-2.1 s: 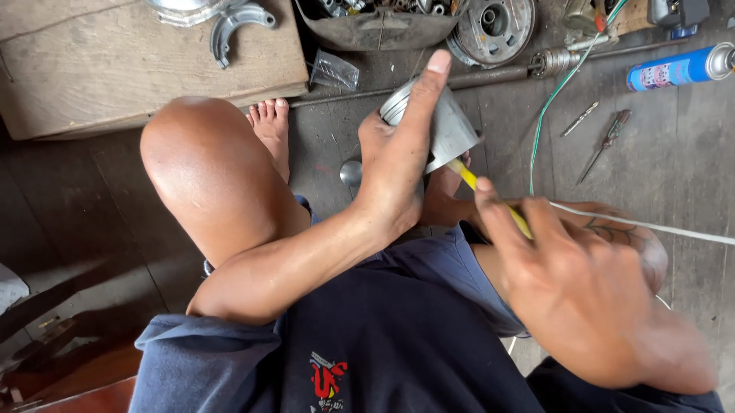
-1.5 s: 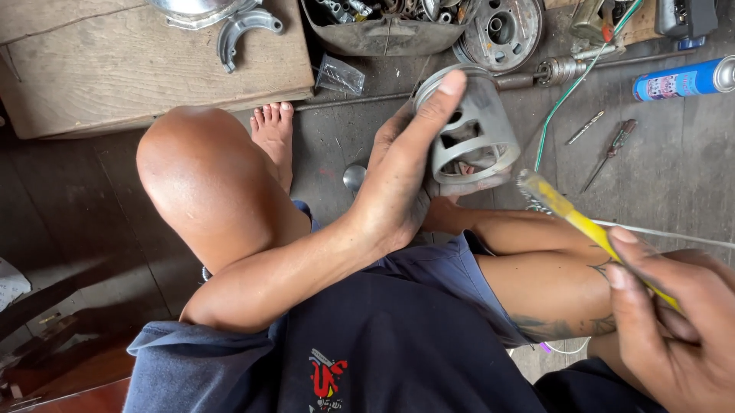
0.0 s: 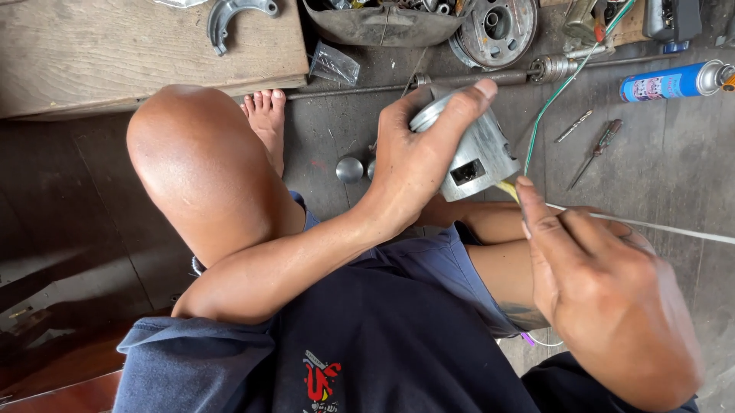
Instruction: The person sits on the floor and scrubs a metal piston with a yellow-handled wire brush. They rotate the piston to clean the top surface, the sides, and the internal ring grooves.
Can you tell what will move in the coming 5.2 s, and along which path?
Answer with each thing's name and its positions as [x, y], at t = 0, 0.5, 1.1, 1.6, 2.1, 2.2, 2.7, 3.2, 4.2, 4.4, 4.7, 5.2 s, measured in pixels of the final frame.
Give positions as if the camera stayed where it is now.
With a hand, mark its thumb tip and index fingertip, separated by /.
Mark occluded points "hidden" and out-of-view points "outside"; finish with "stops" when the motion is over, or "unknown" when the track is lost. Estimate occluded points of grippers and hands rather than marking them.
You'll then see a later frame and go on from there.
silver metal piston: [471, 143] [475, 148] [469, 130] [443, 110] [450, 115] [438, 105] [464, 130] [464, 130] [452, 116] [446, 143] [457, 168] [449, 184]
yellow-handled wire brush: [512, 190] [529, 193] [515, 179] [509, 184] [496, 187] [530, 203] [536, 194] [534, 195] [620, 211] [566, 202] [498, 230] [522, 222]
left hand: [484, 86]/[475, 120] [504, 91]/[481, 118] [460, 63]/[453, 118] [404, 45]/[443, 82] [420, 49]/[459, 77] [400, 33]/[438, 72] [467, 64]/[462, 100] [476, 72]/[456, 106] [459, 56]/[450, 68] [413, 56]/[456, 60] [449, 107]/[464, 101] [464, 108]/[473, 135]
right hand: [540, 243]/[519, 186] [537, 221]/[523, 177] [534, 209]/[538, 197] [539, 211]/[557, 235] [522, 218]/[533, 229] [559, 227]/[556, 223] [565, 220]/[556, 212] [562, 217]/[550, 209] [637, 230]/[635, 205] [586, 217]/[568, 189] [514, 230]/[516, 229] [523, 229]/[515, 207]

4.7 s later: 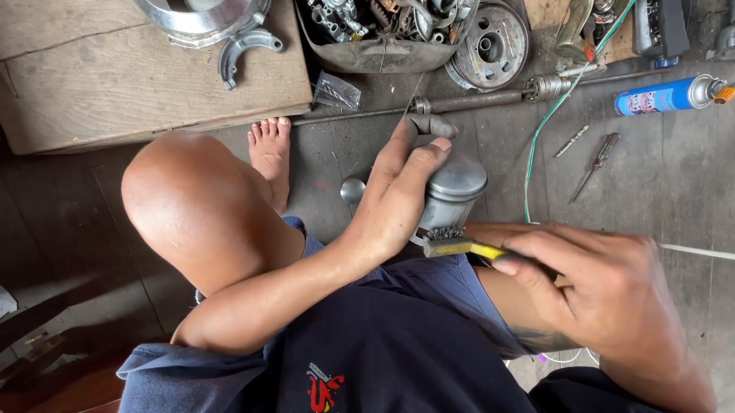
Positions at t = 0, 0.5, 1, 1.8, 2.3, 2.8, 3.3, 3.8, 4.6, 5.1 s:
silver metal piston: [450, 195] [443, 211] [448, 220] [445, 222] [446, 222] [438, 218] [449, 183] [449, 180] [450, 175] [454, 165]
yellow-handled wire brush: [491, 252] [512, 246] [523, 249] [488, 276] [518, 257] [545, 209] [542, 212] [537, 209] [506, 224] [484, 241]
left hand: [440, 142]/[454, 134] [453, 143]/[463, 165] [464, 156]/[447, 189] [466, 152]/[482, 183] [458, 145]/[474, 167] [419, 107]/[462, 152] [469, 152]/[460, 145] [443, 120]/[467, 163] [434, 115]/[458, 132] [454, 122]/[467, 136]
right hand: [506, 252]/[508, 251] [513, 252]/[504, 232] [534, 253]/[542, 252] [498, 277]/[505, 275] [535, 257]/[537, 260] [563, 215]/[560, 227] [555, 213]/[538, 230] [552, 213]/[550, 240] [508, 229]/[495, 212] [488, 241]/[502, 242]

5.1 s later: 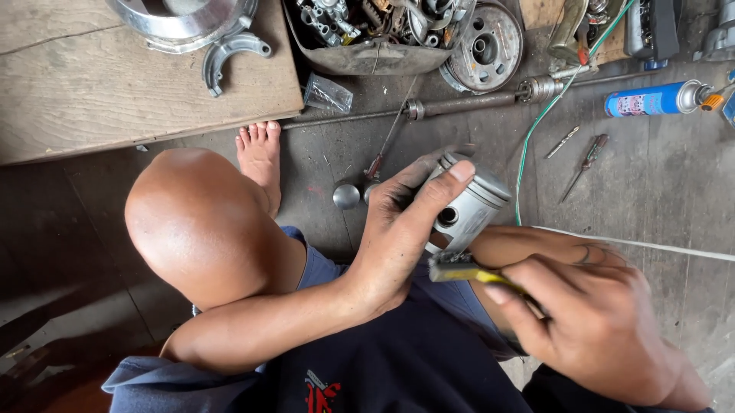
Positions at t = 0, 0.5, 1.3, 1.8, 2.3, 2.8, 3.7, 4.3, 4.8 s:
silver metal piston: [463, 206] [468, 218] [465, 228] [465, 226] [483, 250] [482, 240] [474, 234] [472, 242] [474, 247]
yellow-handled wire brush: [489, 276] [528, 262] [509, 292] [519, 283] [559, 221] [582, 208] [512, 301] [514, 307] [526, 301]
left hand: [464, 165]/[476, 175] [459, 164]/[458, 200] [444, 170]/[465, 168] [443, 168]/[458, 172] [480, 200]/[474, 243] [482, 197]/[498, 212] [474, 196]/[479, 234] [471, 195]/[486, 247] [472, 202]/[486, 251]
right hand: [494, 278]/[508, 278] [537, 265]/[530, 256] [521, 299]/[527, 295] [525, 295]/[534, 286] [465, 302]/[551, 234] [531, 242]/[568, 220] [517, 306]/[531, 307] [518, 310]/[513, 300] [536, 306]/[549, 301]

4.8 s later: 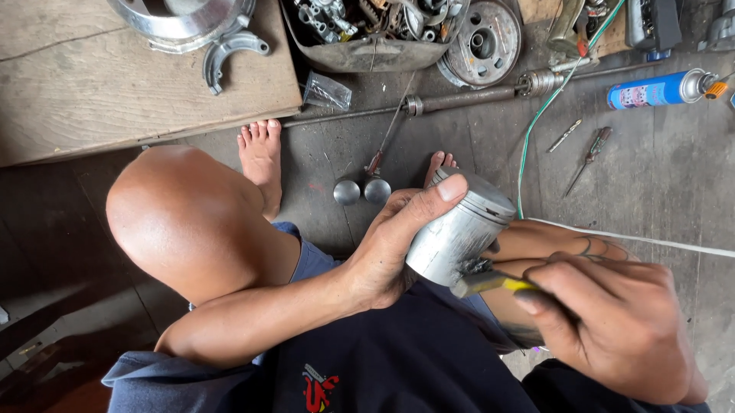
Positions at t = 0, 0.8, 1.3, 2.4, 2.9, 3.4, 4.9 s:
silver metal piston: [459, 229] [466, 224] [465, 227] [465, 236] [454, 238] [445, 235] [445, 249]
yellow-handled wire brush: [514, 285] [542, 256] [498, 289] [539, 264] [545, 274] [517, 300] [509, 317]
left hand: [456, 184]/[472, 234] [445, 172]/[458, 215] [463, 186]/[455, 226] [463, 202]/[478, 220] [448, 182]/[493, 227] [427, 173]/[474, 201] [422, 190]/[472, 204]
right hand: [524, 288]/[537, 285] [553, 258]/[537, 244] [505, 293]/[509, 293] [552, 269]/[555, 269] [551, 273]/[529, 246] [531, 298]/[533, 295] [525, 328]/[530, 315]

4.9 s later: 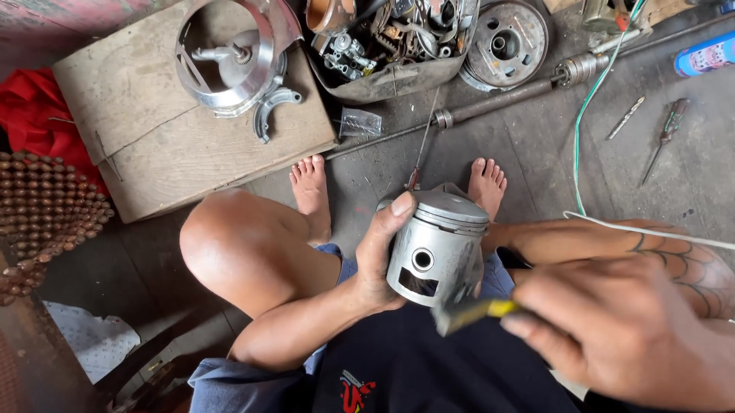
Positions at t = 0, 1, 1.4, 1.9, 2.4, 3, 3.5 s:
silver metal piston: [438, 248] [440, 239] [436, 242] [435, 248] [427, 246] [432, 247] [455, 245]
yellow-handled wire brush: [501, 307] [522, 262] [488, 295] [493, 302] [496, 294] [642, 260] [526, 279]
left hand: [406, 197]/[461, 204] [422, 184]/[480, 176] [408, 187]/[479, 171] [409, 187]/[475, 171] [401, 181]/[478, 228] [435, 236]/[469, 207] [490, 288]/[471, 203]
right hand: [513, 317]/[525, 305] [538, 266]/[539, 266] [497, 300]/[498, 287] [502, 307]/[507, 296] [505, 306]/[516, 290] [657, 275]/[632, 254] [536, 282]/[527, 269]

